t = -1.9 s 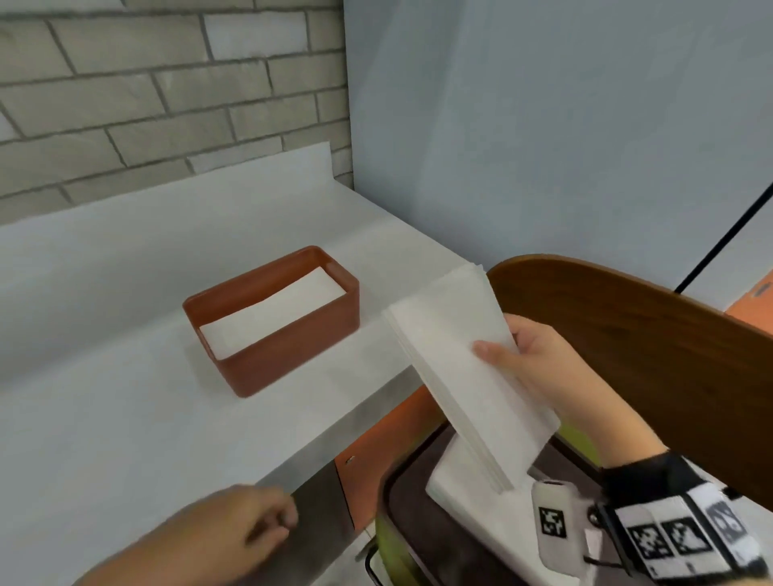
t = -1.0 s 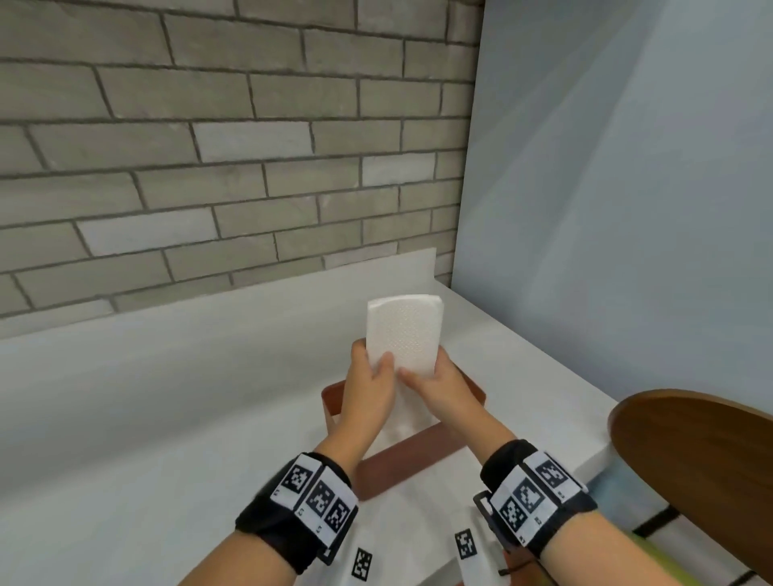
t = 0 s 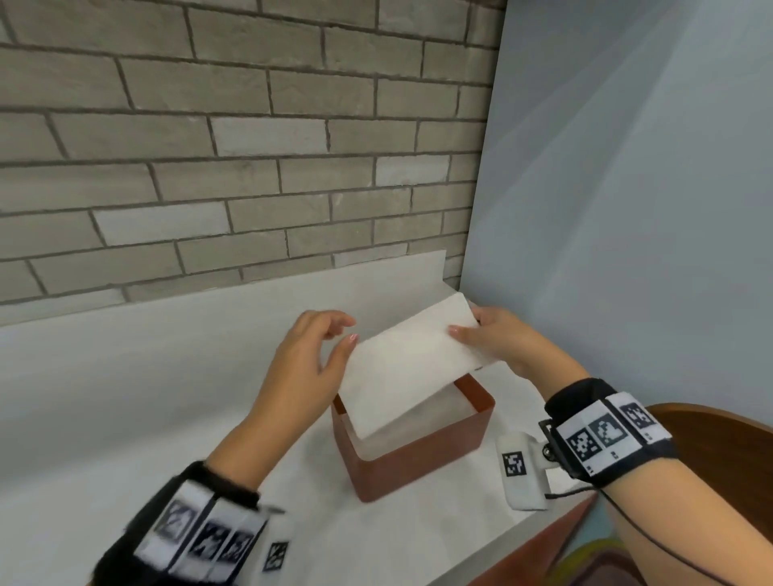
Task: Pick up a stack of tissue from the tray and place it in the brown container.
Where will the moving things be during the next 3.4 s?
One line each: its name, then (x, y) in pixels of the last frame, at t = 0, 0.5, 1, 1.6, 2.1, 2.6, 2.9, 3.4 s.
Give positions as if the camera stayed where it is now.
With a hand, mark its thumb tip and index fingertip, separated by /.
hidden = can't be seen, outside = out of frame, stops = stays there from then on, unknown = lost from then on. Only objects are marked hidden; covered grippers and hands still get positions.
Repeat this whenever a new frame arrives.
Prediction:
stack of white tissues: (407, 365) hidden hidden (404, 413) stops

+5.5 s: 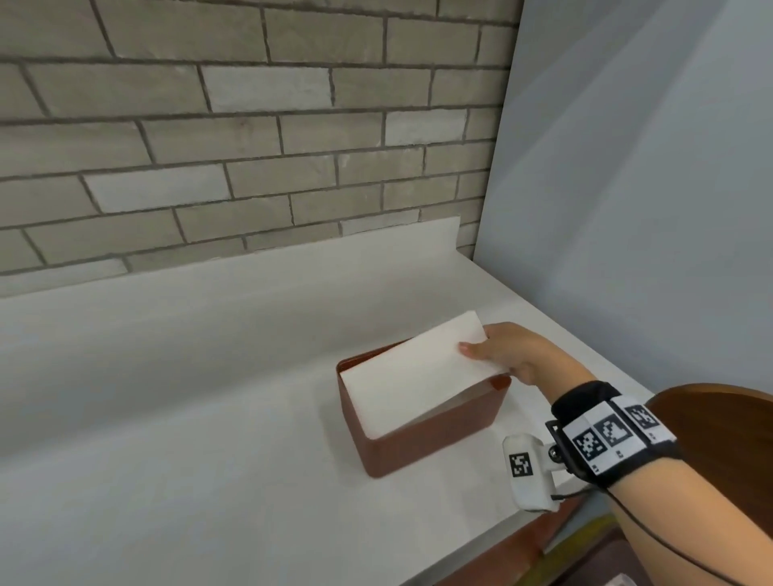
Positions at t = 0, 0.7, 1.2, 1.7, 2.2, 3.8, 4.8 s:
stack of white tissues: hidden hidden hidden outside outside (507, 393) (420, 325)

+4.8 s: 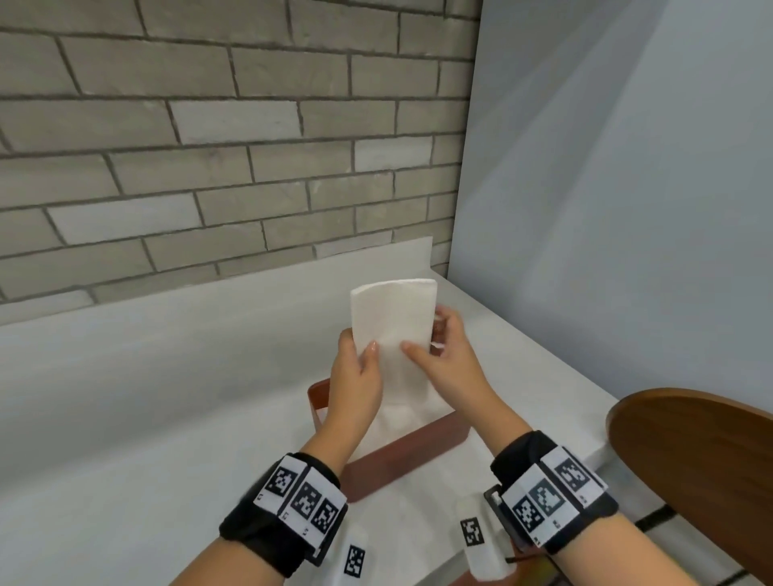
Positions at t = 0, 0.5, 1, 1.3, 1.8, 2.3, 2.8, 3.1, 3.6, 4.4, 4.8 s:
stack of white tissues: (395, 344) (409, 324) hidden hidden hidden hidden (393, 409) stops
left hand: (373, 337)/(371, 328) (383, 308)/(384, 291) unknown
right hand: (403, 340)/(427, 303) (434, 291)/(431, 284) unknown

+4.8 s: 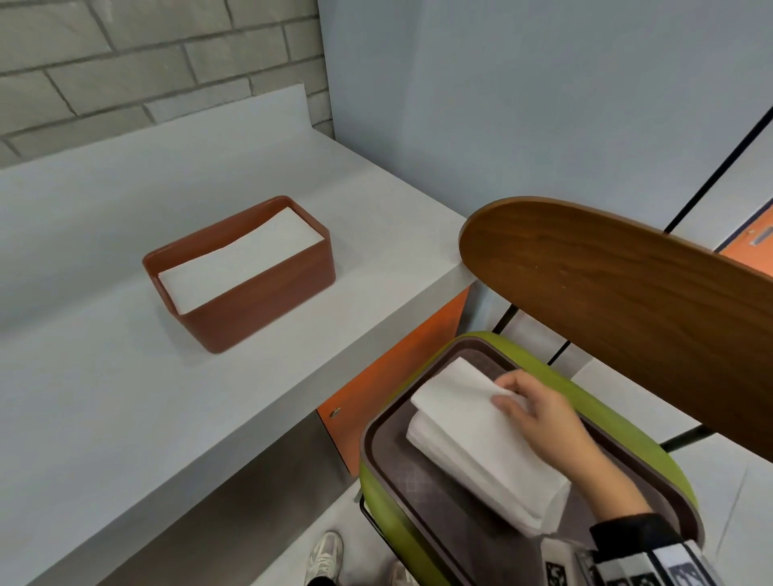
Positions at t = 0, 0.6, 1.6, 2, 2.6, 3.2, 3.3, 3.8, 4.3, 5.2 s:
stack of white tissues: hidden hidden (222, 194) (202, 164) hidden hidden hidden (240, 259) stops

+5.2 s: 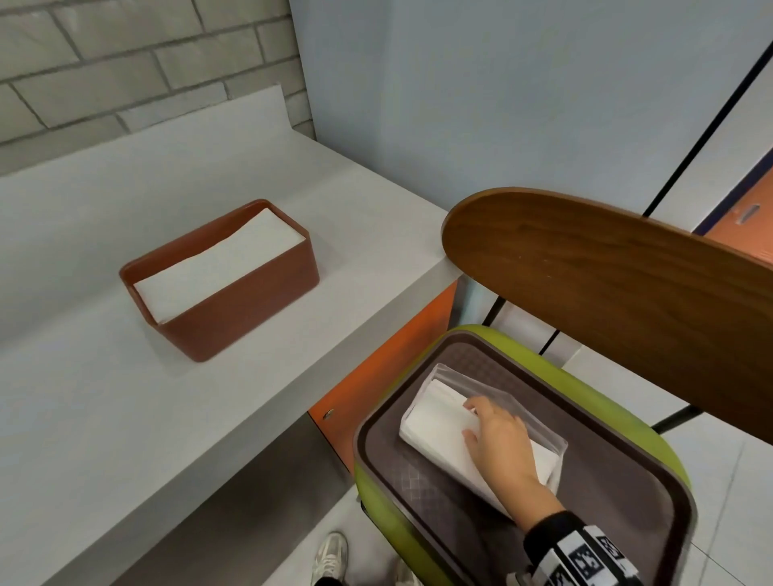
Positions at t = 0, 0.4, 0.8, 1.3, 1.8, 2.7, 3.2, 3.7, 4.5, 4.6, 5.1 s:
stack of white tissues: (469, 443) (442, 413) (403, 367) (315, 264) (166, 163) (190, 196) (151, 171) hidden hidden hidden (221, 266)

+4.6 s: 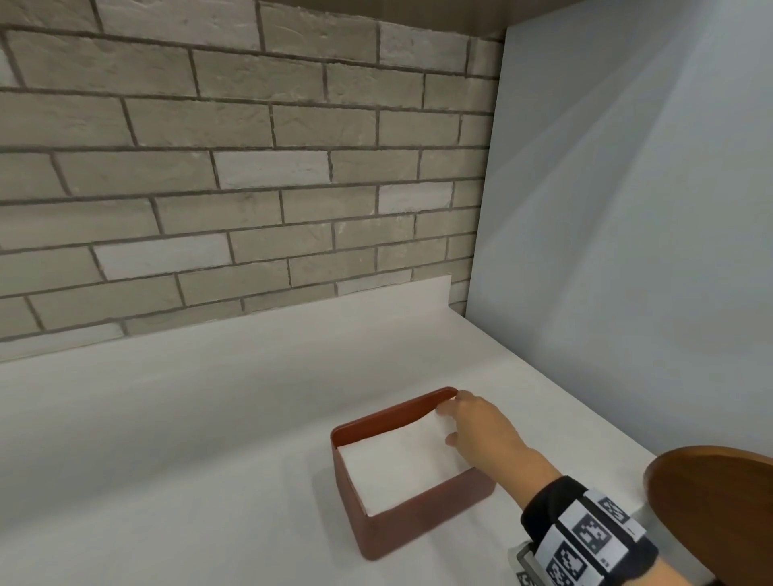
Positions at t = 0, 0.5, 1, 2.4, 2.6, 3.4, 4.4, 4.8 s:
stack of white tissues: hidden hidden outside hidden hidden (430, 397) (428, 381) (418, 386)

